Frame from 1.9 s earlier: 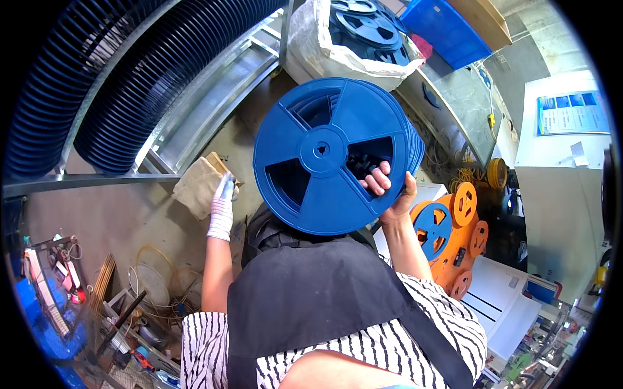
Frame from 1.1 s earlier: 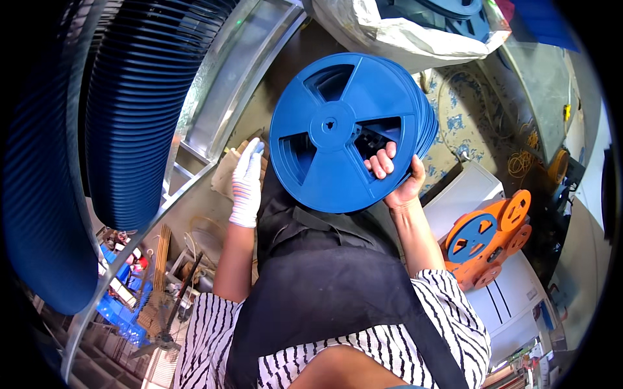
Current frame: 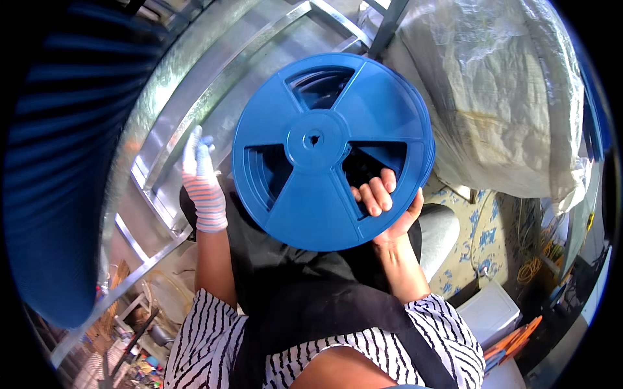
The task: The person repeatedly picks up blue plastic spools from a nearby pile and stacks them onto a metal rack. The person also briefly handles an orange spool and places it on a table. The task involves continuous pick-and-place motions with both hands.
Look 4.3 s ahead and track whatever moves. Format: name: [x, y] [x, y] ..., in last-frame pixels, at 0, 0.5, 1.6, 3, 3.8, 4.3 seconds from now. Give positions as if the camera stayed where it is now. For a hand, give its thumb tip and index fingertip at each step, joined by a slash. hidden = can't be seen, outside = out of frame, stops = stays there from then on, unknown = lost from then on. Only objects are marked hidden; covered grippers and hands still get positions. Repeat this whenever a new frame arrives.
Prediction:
stack of blue plastic spools: [331, 151] [346, 166] [380, 180] [388, 186] [381, 214] [378, 195]
blue plastic spool: hidden hidden [219, 152] [319, 170] [245, 131] outside
left hand: [202, 143]/[199, 127] [325, 177]/[295, 142] [201, 169]/[244, 156] [320, 189]/[304, 162] [225, 143]/[267, 133] outside
right hand: [425, 189]/[393, 189] [392, 202]/[361, 197] [437, 228]/[413, 215] [352, 253]/[333, 224] [373, 257]/[362, 233] [355, 249]/[347, 233]

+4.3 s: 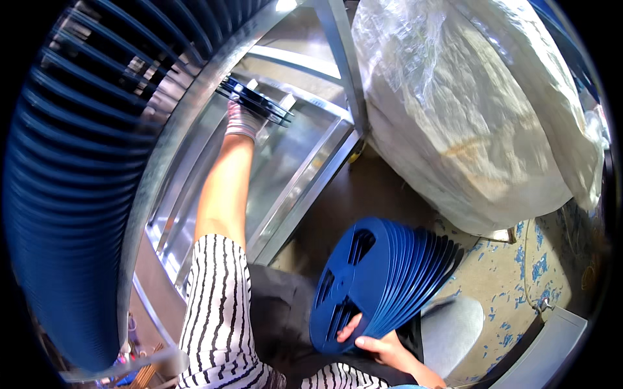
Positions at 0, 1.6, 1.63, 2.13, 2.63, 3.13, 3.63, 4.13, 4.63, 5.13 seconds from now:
stack of blue plastic spools: [380, 280] [376, 285] [373, 273] [338, 262] [324, 276] [339, 271] [331, 272] [372, 277] [360, 278] [349, 276]
blue plastic spool: [253, 101] [273, 85] [270, 74] hidden hidden hidden hidden hidden hidden hidden
small bunch of blue plastic spools: hidden hidden hidden hidden hidden hidden hidden [246, 251] [249, 242] [218, 244]
left hand: [238, 86]/[251, 83] [234, 65]/[244, 65] [238, 71]/[247, 72] [253, 272]/[248, 251] [237, 282]/[225, 260] [326, 285]/[300, 243] [320, 284]/[288, 237] [231, 270]/[268, 257] [227, 253]/[268, 244] [212, 253]/[243, 245]
right hand: [357, 340]/[351, 324] [370, 335]/[363, 320] [371, 330]/[364, 317] [423, 302]/[398, 306] [422, 300]/[397, 308] [388, 313]/[365, 311] [401, 306]/[375, 308] [392, 309]/[367, 298] [400, 319]/[382, 318] [414, 318]/[396, 321]

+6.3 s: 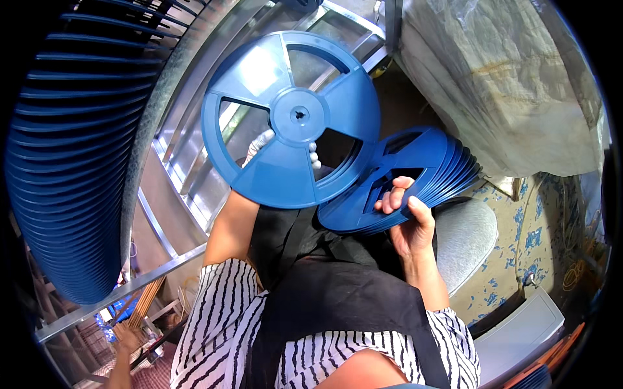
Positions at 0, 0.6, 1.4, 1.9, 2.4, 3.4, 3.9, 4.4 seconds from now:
stack of blue plastic spools: [404, 180] [404, 172] [390, 167] [429, 171] [423, 171] [414, 181] [415, 178] [417, 189]
small bunch of blue plastic spools: [293, 119] [293, 113] [255, 129] [375, 164] [374, 168] [296, 104] [265, 82] [274, 8]
left hand: [271, 129]/[311, 131] [264, 123]/[309, 121] [253, 139]/[276, 133] [364, 190]/[342, 141] [362, 156]/[388, 176] [280, 116]/[316, 113] [250, 86]/[281, 79] [275, 9]/[272, 3]
right hand: [413, 200]/[397, 179] [432, 216]/[420, 212] [455, 227]/[443, 224] [412, 238]/[400, 231] [380, 236]/[367, 223] [410, 201]/[402, 186] [405, 204]/[399, 187] [402, 223]/[399, 211]

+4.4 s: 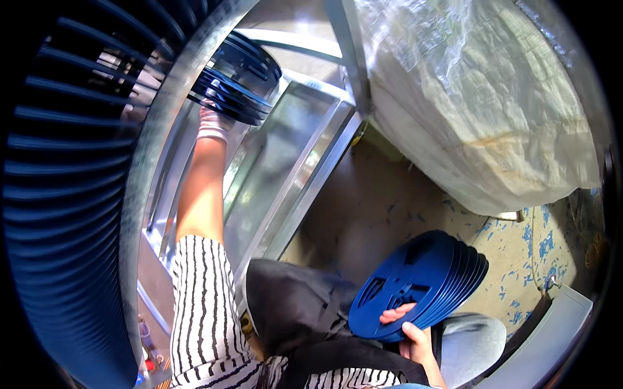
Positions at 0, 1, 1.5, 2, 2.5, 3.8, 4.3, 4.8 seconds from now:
stack of blue plastic spools: [417, 284] [407, 277] [403, 276] [408, 278] [406, 265] [360, 272] [389, 260] [422, 276]
small bunch of blue plastic spools: [230, 97] [242, 66] [244, 73] [242, 76] [244, 70] hidden [228, 154] hidden
left hand: [232, 99]/[227, 91] [207, 63]/[219, 58] [195, 57]/[206, 57] [193, 51]/[200, 57] [209, 41]/[202, 52] [306, 300]/[292, 276] [357, 280]/[324, 245] [276, 289]/[315, 268]
right hand: [405, 324]/[402, 308] [408, 312]/[406, 300] [423, 313]/[411, 306] [422, 311]/[412, 303] [428, 291]/[413, 283] [460, 286]/[431, 298] [396, 331]/[373, 307] [436, 293]/[419, 294]

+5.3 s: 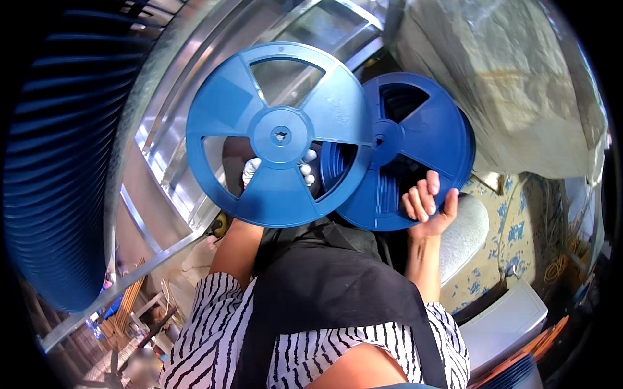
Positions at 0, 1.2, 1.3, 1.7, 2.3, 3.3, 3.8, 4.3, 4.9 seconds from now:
stack of blue plastic spools: [404, 151] [391, 134] [390, 137] [391, 126] [420, 166] [394, 147] [391, 143] [404, 139] [361, 126]
small bunch of blue plastic spools: [279, 135] [237, 131] [259, 126] [357, 132] [290, 122] [243, 116] [249, 121] [343, 136] [306, 118]
left hand: [262, 155]/[300, 139] [236, 141]/[268, 128] [270, 138]/[278, 124] [356, 154]/[354, 130] [272, 141]/[312, 135] [241, 131]/[274, 122] [271, 139]/[271, 122] [328, 160]/[311, 122] [325, 149]/[351, 151]
right hand: [460, 188]/[436, 191] [465, 187]/[439, 187] [459, 185]/[431, 185] [378, 165]/[356, 162] [438, 169]/[424, 164] [451, 187]/[438, 172] [451, 187]/[440, 170] [407, 183]/[401, 160] [320, 207]/[334, 173]

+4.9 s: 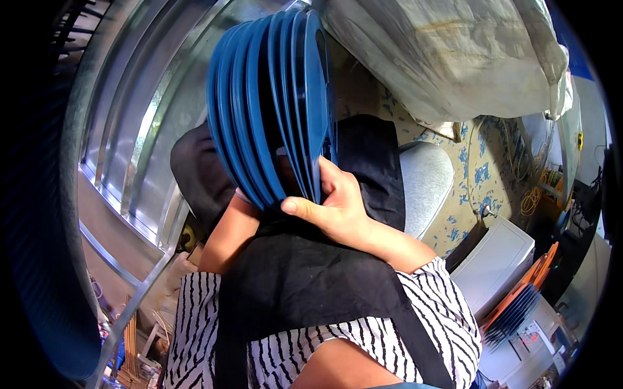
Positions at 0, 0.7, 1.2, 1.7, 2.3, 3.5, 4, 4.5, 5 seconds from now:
stack of blue plastic spools: [307, 107] [358, 103] [359, 108] [368, 110] [373, 109] [384, 134] [370, 124] [384, 117] [364, 124]
small bunch of blue plastic spools: [245, 112] [236, 120] [234, 121] [218, 124] [225, 123] [229, 121] [205, 117] [197, 106] [179, 17]
left hand: [273, 139]/[301, 134] [214, 169]/[259, 140] [214, 169]/[263, 136] [216, 172]/[264, 137] [219, 169]/[267, 134] [223, 149]/[265, 120] [206, 130]/[246, 111] [200, 130]/[234, 109] [167, 1]/outside
right hand: [283, 206]/[288, 164] [329, 165]/[341, 143] [320, 176]/[335, 153] [323, 171]/[336, 155] [330, 162]/[344, 145] [419, 156]/[391, 143] [403, 143]/[378, 134] [426, 137]/[397, 126] [393, 146]/[371, 141]

